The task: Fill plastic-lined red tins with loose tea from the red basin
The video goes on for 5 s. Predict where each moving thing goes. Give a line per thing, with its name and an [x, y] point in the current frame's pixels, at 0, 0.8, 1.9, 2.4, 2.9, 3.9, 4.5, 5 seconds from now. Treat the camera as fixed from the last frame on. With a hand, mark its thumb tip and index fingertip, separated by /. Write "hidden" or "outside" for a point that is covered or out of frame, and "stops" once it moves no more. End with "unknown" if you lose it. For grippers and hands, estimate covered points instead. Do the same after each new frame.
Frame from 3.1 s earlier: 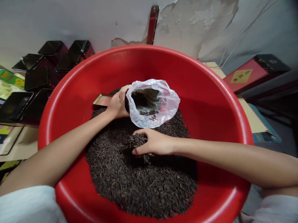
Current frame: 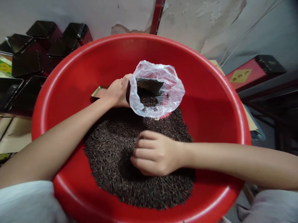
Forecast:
red and black tea tin: [143, 94] [144, 97] [142, 97] [139, 86] [138, 82] hidden hidden [148, 96]
clear plastic liner bag: [156, 89] [158, 93] [154, 93] [146, 65] [129, 56] hidden hidden [158, 81]
left hand: [138, 99]/[136, 79] [138, 105]/[138, 80] [138, 104]/[137, 82] [141, 99]/[127, 76] [139, 92]/[123, 76] unknown
right hand: [135, 168]/[137, 162] [99, 138]/[91, 118] [145, 91]/[144, 82] [149, 140]/[147, 133] [153, 127]/[160, 125] [151, 167]/[139, 149] [147, 105]/[147, 74] [133, 158]/[121, 124]

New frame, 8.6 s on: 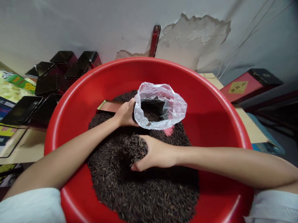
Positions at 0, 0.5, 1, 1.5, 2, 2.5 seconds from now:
right hand: [133, 173]/[126, 154] [147, 109]/[150, 95] [134, 165]/[133, 146] [126, 159]/[124, 127] [129, 162]/[124, 146] [145, 177]/[143, 167]

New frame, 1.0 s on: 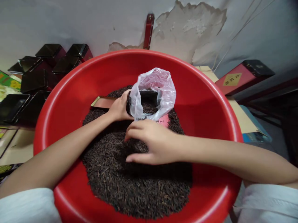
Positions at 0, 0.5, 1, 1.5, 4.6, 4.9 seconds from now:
clear plastic liner bag: [153, 95] [155, 103] [156, 104] [155, 104] hidden [155, 95]
right hand: [128, 159]/[127, 141] [122, 154]/[119, 123] [125, 157]/[120, 141] [139, 170]/[137, 161] [147, 103]/[143, 98] [132, 170]/[127, 159]

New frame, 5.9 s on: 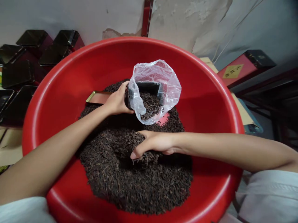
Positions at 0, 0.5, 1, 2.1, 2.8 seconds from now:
red and black tea tin: [143, 99] [142, 99] hidden [142, 101] [139, 109]
clear plastic liner bag: [155, 90] [152, 87] [150, 77] [150, 76] [142, 78]
right hand: [134, 162]/[132, 154] [149, 85]/[138, 91] [173, 76]/[178, 77] [147, 109]/[144, 86] [152, 107]/[141, 85]

